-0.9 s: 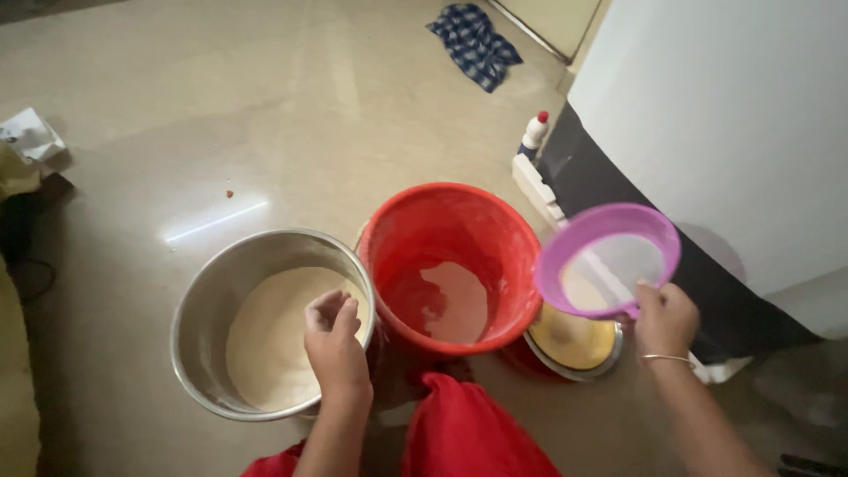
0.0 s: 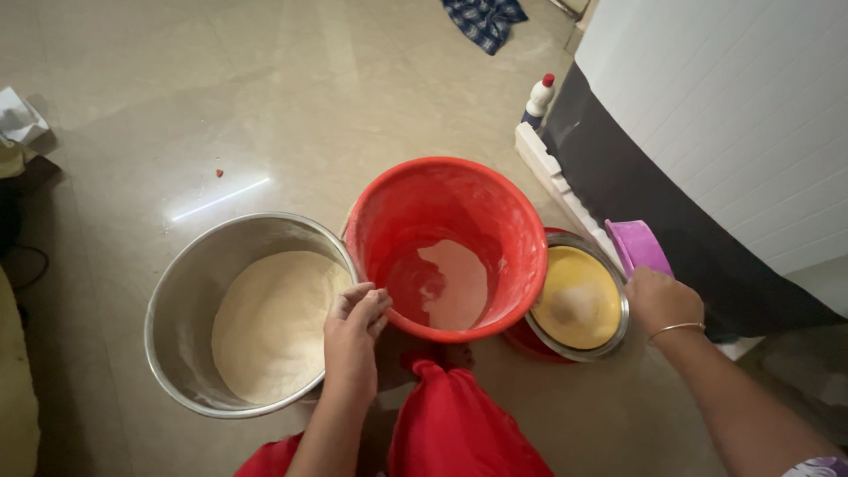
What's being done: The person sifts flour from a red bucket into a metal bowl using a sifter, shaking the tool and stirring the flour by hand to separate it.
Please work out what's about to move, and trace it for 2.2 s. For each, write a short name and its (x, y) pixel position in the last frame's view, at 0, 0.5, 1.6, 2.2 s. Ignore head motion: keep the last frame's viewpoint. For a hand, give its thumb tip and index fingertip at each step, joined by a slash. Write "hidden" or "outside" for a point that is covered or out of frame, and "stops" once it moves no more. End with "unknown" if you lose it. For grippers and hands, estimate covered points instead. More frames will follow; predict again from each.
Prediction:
purple plastic sifter: (637, 248) (636, 278) (678, 295) (706, 283)
red plastic bucket: (445, 249) (445, 249) (479, 239) (532, 164)
left hand: (369, 294)/(373, 285) (391, 305)/(389, 300) (477, 227)/(461, 230) (489, 139)/(477, 134)
right hand: (631, 281)/(641, 287) (667, 291)/(664, 301) (720, 337)/(714, 341) (749, 334)/(740, 331)

